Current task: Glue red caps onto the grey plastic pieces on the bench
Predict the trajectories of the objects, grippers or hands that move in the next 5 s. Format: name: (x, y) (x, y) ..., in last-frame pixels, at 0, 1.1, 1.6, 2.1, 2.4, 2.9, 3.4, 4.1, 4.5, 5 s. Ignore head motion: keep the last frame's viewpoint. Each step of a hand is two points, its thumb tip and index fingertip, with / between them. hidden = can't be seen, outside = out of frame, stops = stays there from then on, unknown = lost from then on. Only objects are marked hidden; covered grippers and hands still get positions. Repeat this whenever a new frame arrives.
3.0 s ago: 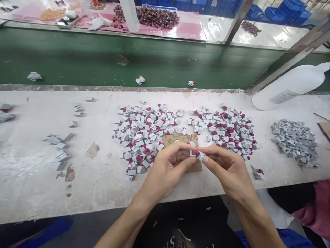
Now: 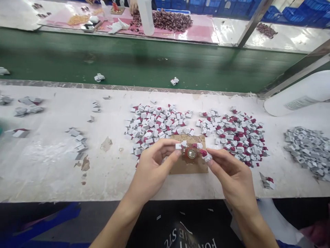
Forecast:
grey piece with red cap: (205, 156) (215, 157) (205, 123) (204, 83) (204, 82) (155, 70) stops
small grey plastic piece: (179, 146) (204, 156) (200, 124) hidden hidden hidden hidden hidden hidden hidden
grey piece with red cap: hidden hidden (263, 84) (241, 82) (233, 81) (229, 99) (214, 167) (208, 163) (199, 159) (212, 157)
small grey plastic piece: hidden hidden hidden hidden hidden hidden hidden (120, 155) (126, 161) (174, 155)
left hand: (183, 149)/(182, 146) (208, 157)/(208, 159) (204, 127)/(206, 126) (204, 83)/(201, 83) (206, 84)/(204, 80) (218, 111)/(217, 106) (115, 153)/(116, 147) (119, 159)/(117, 155) (131, 162)/(126, 159) (178, 159)/(172, 153)
right hand: (207, 157)/(204, 150) (210, 162)/(210, 157) (222, 120)/(219, 115) (233, 81)/(236, 80) (228, 79)/(227, 80) (219, 105)/(216, 102) (214, 170)/(213, 163) (210, 163)/(207, 156) (201, 161)/(197, 155) (211, 157)/(207, 148)

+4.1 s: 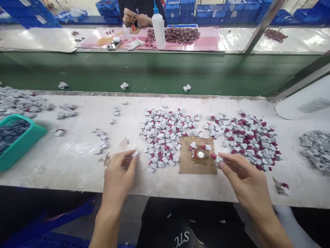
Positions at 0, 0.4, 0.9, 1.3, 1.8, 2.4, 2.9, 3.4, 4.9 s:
grey piece with red cap: (217, 158) (208, 155) (219, 151) (222, 152) (213, 158) (215, 94) (209, 87) (158, 85) (158, 85)
small grey plastic piece: (136, 153) (141, 159) (184, 153) (207, 151) (207, 155) hidden hidden hidden hidden
grey piece with red cap: hidden hidden hidden hidden hidden hidden (257, 132) (224, 149) (205, 156)
left hand: (135, 156)/(133, 152) (145, 160)/(141, 157) (188, 156)/(183, 152) (211, 154)/(210, 150) (210, 157)/(214, 155) (211, 96)/(213, 95) (211, 87)/(208, 84) (226, 151)/(227, 150) (138, 163)/(134, 159)
right hand: (219, 162)/(216, 156) (210, 160)/(206, 154) (220, 155)/(216, 147) (221, 156)/(219, 149) (215, 161)/(213, 152) (242, 133)/(240, 128) (252, 130)/(256, 130) (228, 152)/(225, 146) (210, 159)/(205, 158)

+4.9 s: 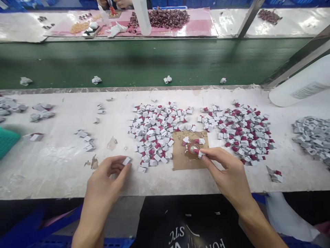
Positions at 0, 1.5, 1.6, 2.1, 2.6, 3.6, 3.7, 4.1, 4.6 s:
grey piece with red cap: (199, 152) (170, 126) (163, 123) (145, 119) hidden hidden hidden hidden hidden
small grey plastic piece: (127, 161) (167, 127) (161, 124) hidden hidden hidden hidden hidden hidden
grey piece with red cap: (223, 81) (223, 81) (223, 81) (223, 81) (223, 81) (159, 79) (158, 81) (183, 106) (199, 146)
small grey plastic piece: hidden hidden hidden hidden hidden hidden hidden (117, 138) (125, 136)
left hand: (129, 164)/(125, 160) (172, 131)/(169, 126) (166, 128)/(163, 124) (148, 122)/(149, 119) (112, 127)/(105, 123) (100, 134)/(99, 134) (104, 134)/(103, 133) (122, 138)/(120, 135) (124, 140)/(125, 136)
right hand: (203, 155)/(198, 153) (228, 137)/(222, 131) (227, 136)/(221, 131) (219, 137)/(216, 131) (207, 110)/(204, 105) (155, 87)/(157, 82) (155, 87)/(157, 83) (188, 112)/(189, 110) (203, 151)/(201, 145)

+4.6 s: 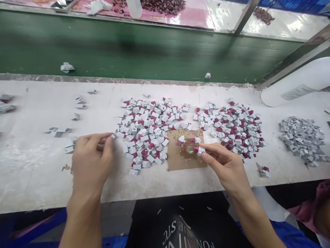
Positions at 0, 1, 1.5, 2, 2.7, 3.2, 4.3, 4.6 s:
grey piece with red cap: (200, 149) (212, 143) (208, 145) (99, 82) (130, 62) (95, 52) stops
small grey plastic piece: (113, 136) (195, 142) (193, 143) hidden hidden hidden hidden hidden
grey piece with red cap: (208, 76) (208, 76) (208, 76) (208, 76) (180, 97) (215, 151) (197, 151) (205, 141)
small grey plastic piece: hidden hidden hidden hidden hidden hidden (114, 132) (166, 139)
left hand: (111, 140)/(113, 135) (201, 143)/(204, 140) (200, 148)/(202, 142) (139, 102)/(139, 100) (144, 71)/(138, 69) (79, 113)/(82, 111) (117, 136)/(112, 132) (172, 144)/(163, 138)
right hand: (201, 152)/(198, 145) (215, 144)/(211, 135) (203, 151)/(202, 140) (177, 85)/(172, 77) (178, 96)/(183, 102) (216, 153)/(216, 148) (202, 154)/(197, 149) (208, 142)/(203, 134)

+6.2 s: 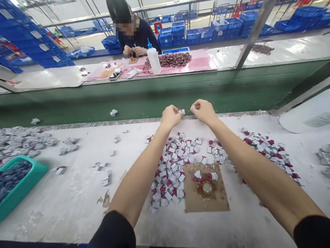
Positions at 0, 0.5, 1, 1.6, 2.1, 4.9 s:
grey piece with red cap: (181, 112) (189, 111) (114, 133) stops
grey piece with red cap: (193, 108) (233, 171) (228, 185) (221, 205) (218, 199) (160, 124)
grey piece with red cap: hidden hidden hidden (272, 125) (272, 125) (237, 200)
left hand: (182, 113)/(180, 113) (191, 114)/(187, 109) (116, 180)/(107, 179) (135, 188)/(133, 180) (138, 185)/(138, 180) (120, 151)/(118, 150)
right hand: (191, 110)/(189, 109) (232, 168)/(230, 163) unknown

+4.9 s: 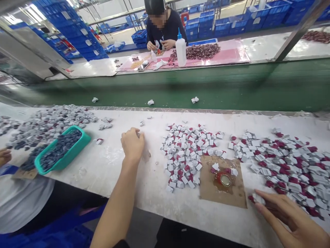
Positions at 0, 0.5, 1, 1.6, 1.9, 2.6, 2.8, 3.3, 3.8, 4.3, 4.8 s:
grey piece with red cap: (256, 199) (258, 203) (252, 194) (238, 184) (234, 183) (251, 184) (251, 184) (243, 183) (239, 160) (210, 100) (201, 102)
small grey plastic piece: hidden (159, 151) (158, 154) (158, 155) (154, 155) (220, 173) (233, 175) (232, 179) (230, 156) hidden hidden
grey piece with red cap: hidden hidden (308, 123) (308, 123) (308, 123) (308, 123) (308, 123) (308, 123) (308, 123) (241, 103) hidden
left hand: (144, 133)/(143, 131) (159, 153)/(154, 148) (159, 159)/(159, 153) (156, 157)/(157, 155) (153, 157)/(154, 152) (224, 178)/(223, 171) (240, 181)/(241, 175) (239, 185)/(241, 180) (236, 159)/(237, 157) (210, 101)/(209, 100) (163, 124)/(167, 120)
right hand: (257, 207)/(253, 196) (262, 212)/(257, 205) (254, 194)/(251, 188) (242, 187)/(238, 184) (242, 187)/(235, 185) (253, 183)/(253, 178) (253, 182)/(250, 179) (246, 184)/(241, 179) (239, 158)/(231, 154) (235, 101)/(233, 103) unknown

